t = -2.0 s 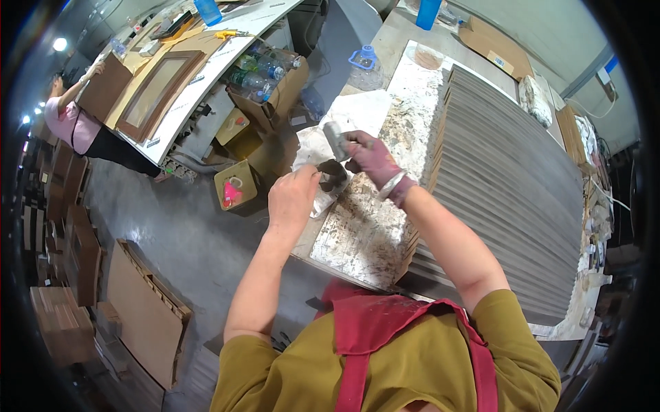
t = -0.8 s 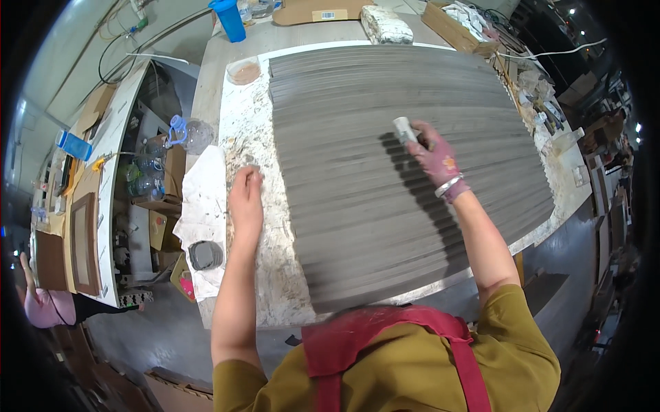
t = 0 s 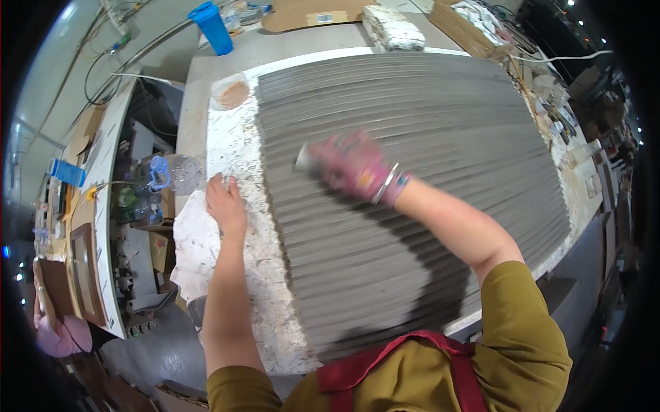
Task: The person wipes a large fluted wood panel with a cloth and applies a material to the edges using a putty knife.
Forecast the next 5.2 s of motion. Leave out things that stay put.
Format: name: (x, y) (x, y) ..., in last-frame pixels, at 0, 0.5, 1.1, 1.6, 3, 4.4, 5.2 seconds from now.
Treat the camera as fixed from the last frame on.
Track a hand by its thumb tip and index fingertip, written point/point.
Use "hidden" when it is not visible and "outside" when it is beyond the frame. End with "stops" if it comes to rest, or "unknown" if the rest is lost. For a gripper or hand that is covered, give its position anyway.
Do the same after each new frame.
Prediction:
small folded grey-white cloth: (307, 159) (291, 102) (264, 108) (429, 78) (276, 83) (276, 69) (320, 66)
right hand: (331, 166)/(322, 153) (298, 115)/(292, 108) (276, 115)/(274, 107) (431, 83)/(432, 82) (289, 91)/(283, 85) (284, 75)/(280, 73) (330, 74)/(332, 72)

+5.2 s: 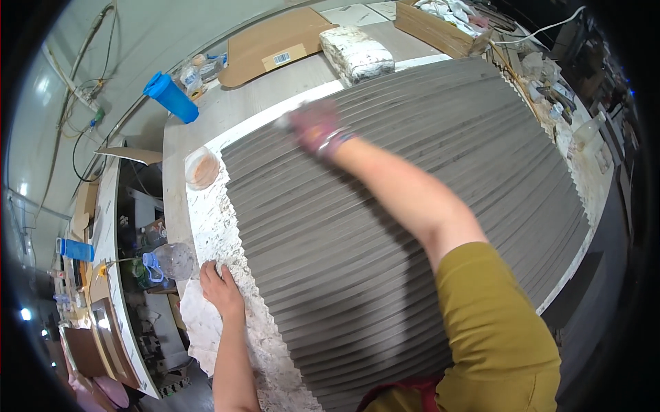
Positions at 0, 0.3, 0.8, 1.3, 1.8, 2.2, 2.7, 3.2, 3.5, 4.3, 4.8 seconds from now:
small folded grey-white cloth: (284, 122) (288, 120) (284, 154) (235, 185) (275, 160) (287, 158) (316, 108) (365, 81) (363, 88) (401, 82) (415, 73)
right hand: (296, 128)/(299, 124) (301, 121)/(298, 112) (297, 158)/(290, 149) (251, 180)/(241, 167) (292, 164)/(283, 156) (301, 165)/(297, 152) (328, 117)/(327, 112) (376, 92)/(375, 84) (374, 96)/(371, 88) (414, 91)/(409, 84) (420, 84)/(419, 73)

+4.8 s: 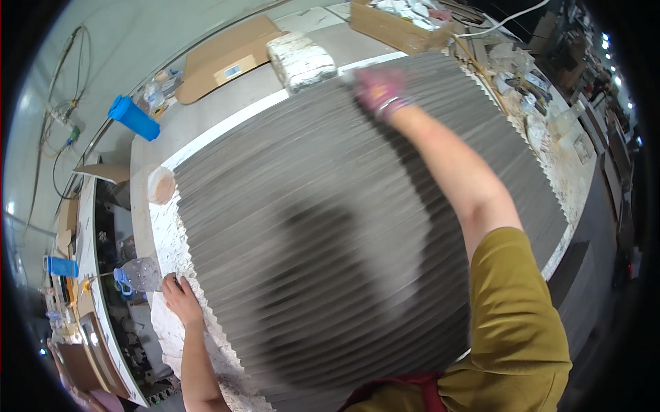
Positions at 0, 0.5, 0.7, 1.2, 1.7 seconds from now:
small folded grey-white cloth: (350, 77) (409, 69) (351, 98) (371, 71) (371, 72)
right hand: (354, 88)/(355, 76) (402, 76)/(404, 72) (366, 107)/(361, 97) (378, 73)/(376, 72) (372, 75)/(376, 68)

